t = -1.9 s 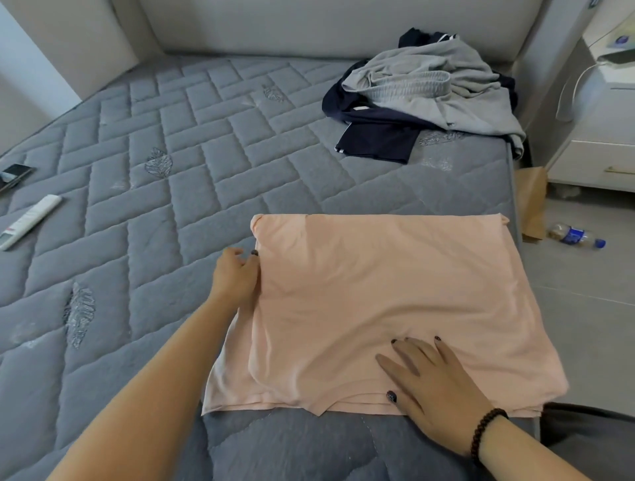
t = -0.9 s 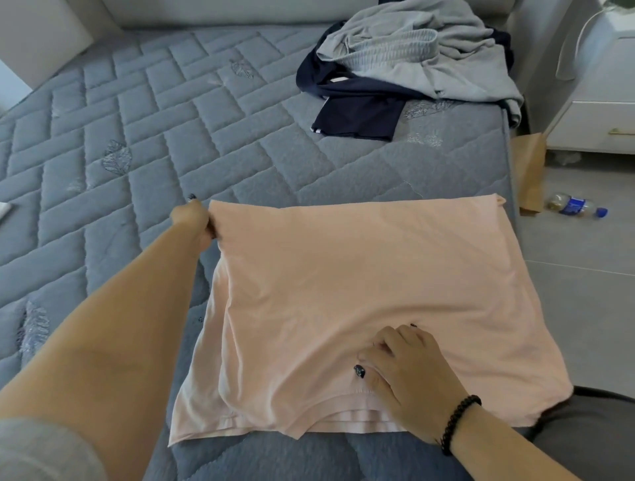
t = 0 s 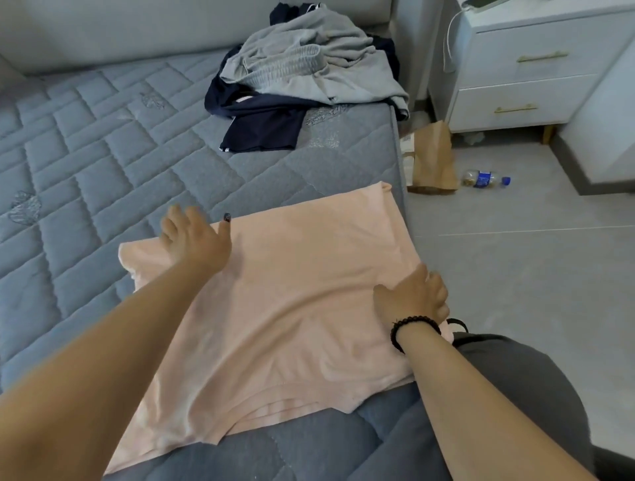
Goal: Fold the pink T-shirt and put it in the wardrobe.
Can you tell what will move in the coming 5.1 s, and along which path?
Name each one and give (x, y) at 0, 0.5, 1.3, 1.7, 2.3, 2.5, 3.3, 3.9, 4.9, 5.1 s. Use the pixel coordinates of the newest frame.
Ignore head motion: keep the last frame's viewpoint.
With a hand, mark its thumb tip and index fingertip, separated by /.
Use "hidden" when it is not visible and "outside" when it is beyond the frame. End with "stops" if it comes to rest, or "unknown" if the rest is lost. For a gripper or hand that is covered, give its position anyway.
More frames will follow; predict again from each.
pink T-shirt: (288, 312) (340, 310) (321, 326) (203, 313) (201, 337) (201, 337) (206, 365) (172, 346) (200, 301) (210, 307)
left hand: (222, 218)/(190, 211) (405, 203)/(361, 194) (342, 194)/(345, 198) (180, 240)/(188, 233) (146, 300)/(138, 302) (119, 340)/(126, 360) (161, 457)/(164, 462) (82, 361)/(98, 353) (115, 342)/(122, 361) (144, 351)/(151, 371)
right hand: (384, 289)/(418, 268) (406, 292)/(412, 295) (410, 303)/(411, 296) (168, 365)/(175, 349) (131, 455)/(125, 413) (253, 371)/(251, 347) (307, 400)/(315, 403) (265, 309)/(253, 310) (280, 280)/(282, 288) (278, 291)/(283, 298)

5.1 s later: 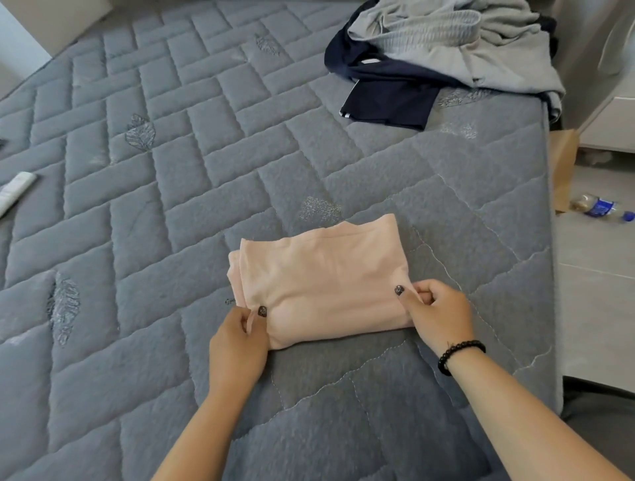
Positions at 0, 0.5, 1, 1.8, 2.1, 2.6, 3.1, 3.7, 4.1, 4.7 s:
pink T-shirt: (325, 284) (316, 280) (318, 282) (374, 316) (546, 351) outside outside hidden hidden hidden
left hand: (255, 309)/(258, 330) (251, 272)/(234, 264) (299, 293)/(257, 262) (328, 305)/(315, 300) (453, 299)/(446, 283) outside outside unknown
right hand: (399, 286)/(403, 294) (385, 243)/(377, 222) (330, 289)/(339, 248) (428, 284)/(432, 285) (623, 324)/(603, 315) outside outside unknown

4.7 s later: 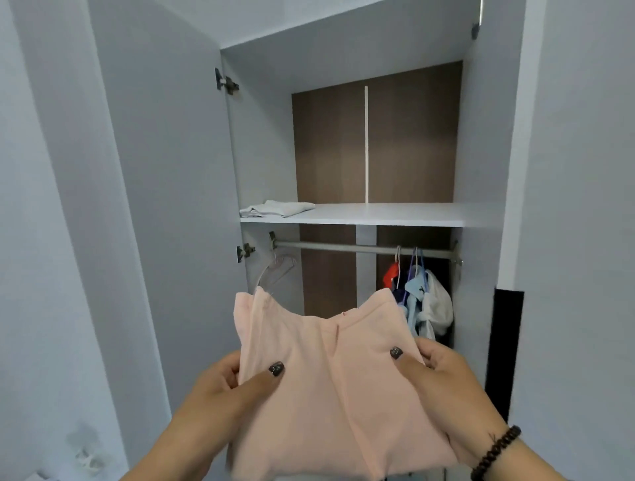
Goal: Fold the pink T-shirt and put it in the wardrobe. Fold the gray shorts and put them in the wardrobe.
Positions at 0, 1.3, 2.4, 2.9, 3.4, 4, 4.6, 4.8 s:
pink T-shirt: (335, 392) (280, 192) (277, 211) (294, 199) stops
left hand: (280, 375)/(279, 363) (262, 187)/(263, 187) (259, 205)/(262, 209) (212, 221)/(213, 223) (92, 290)/(93, 294) outside unknown
right hand: (394, 353)/(381, 358) (299, 154)/(302, 162) (282, 190)/(288, 190) (235, 200)/(239, 202) (123, 256)/(124, 256) outside outside outside

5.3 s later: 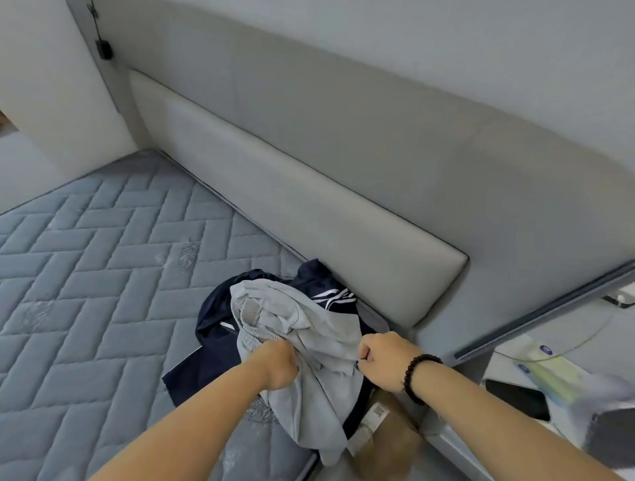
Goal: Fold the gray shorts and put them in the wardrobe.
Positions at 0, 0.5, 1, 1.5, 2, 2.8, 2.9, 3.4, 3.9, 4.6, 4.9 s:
gray shorts: (308, 357) (301, 355) (298, 346) (313, 426) outside hidden hidden hidden hidden hidden hidden
left hand: (288, 365)/(288, 370) (285, 366)/(286, 348) (275, 347)/(273, 350) (283, 388)/(284, 378) outside unknown
right hand: (359, 358)/(362, 362) (326, 349)/(328, 355) (323, 355)/(322, 346) (287, 408)/(286, 374) outside unknown

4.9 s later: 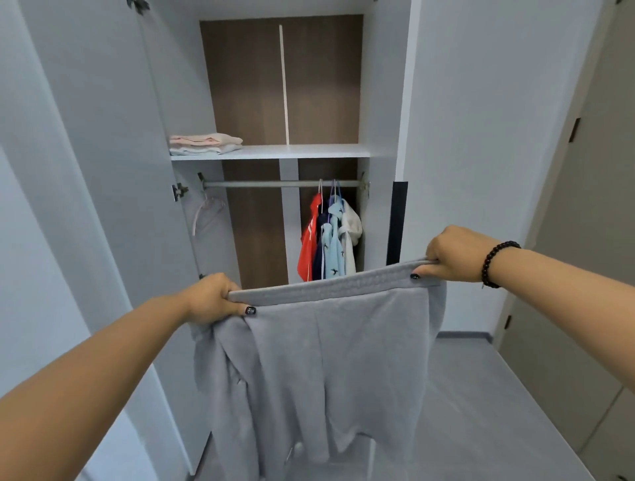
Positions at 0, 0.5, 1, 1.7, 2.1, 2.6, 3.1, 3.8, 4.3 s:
gray shorts: (317, 367) (341, 399) (345, 386) (337, 360) (326, 367) (300, 346) (333, 370) (309, 370) (316, 368)
left hand: (252, 314)/(235, 319) (282, 396)/(252, 401) (286, 329)/(282, 328) (337, 281)/(331, 272) (315, 313)/(314, 278) (274, 281)/(280, 240) (286, 316)/(298, 292) (304, 297)/(309, 251) (274, 307)/(286, 297)
right hand: (409, 268)/(448, 267) (401, 265)/(428, 277) (416, 292)/(418, 281) (338, 263)/(335, 263) (345, 302)/(339, 283) (333, 315)/(339, 304) (356, 291)/(346, 284) (333, 334)/(315, 288) (321, 286)/(330, 284)

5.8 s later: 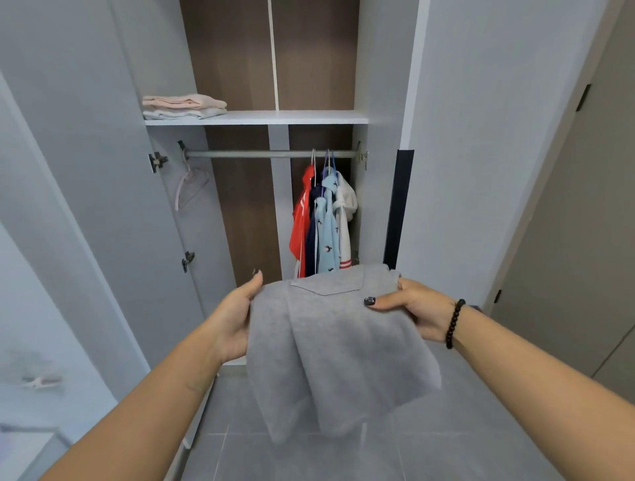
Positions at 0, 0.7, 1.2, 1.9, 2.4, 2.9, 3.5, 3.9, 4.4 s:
gray shorts: (337, 347) (302, 219) (259, 173) (262, 179) (278, 129) (296, 110) (324, 120) (319, 109) (341, 115)
left hand: (267, 274)/(293, 290) (235, 175)/(210, 140) (179, 132)/(159, 115) (205, 152)/(199, 152) (235, 91)/(230, 90) (281, 59)/(284, 56) (325, 84)/(324, 80) (302, 78)/(294, 98) (316, 111)/(315, 106)
right hand: (368, 309)/(353, 288) (349, 161)/(382, 118) (321, 85)/(314, 85) (299, 120)/(294, 120) (317, 80)/(310, 79) (328, 94)/(327, 90) (345, 98)/(349, 96) (299, 111)/(302, 99) (309, 103)/(315, 106)

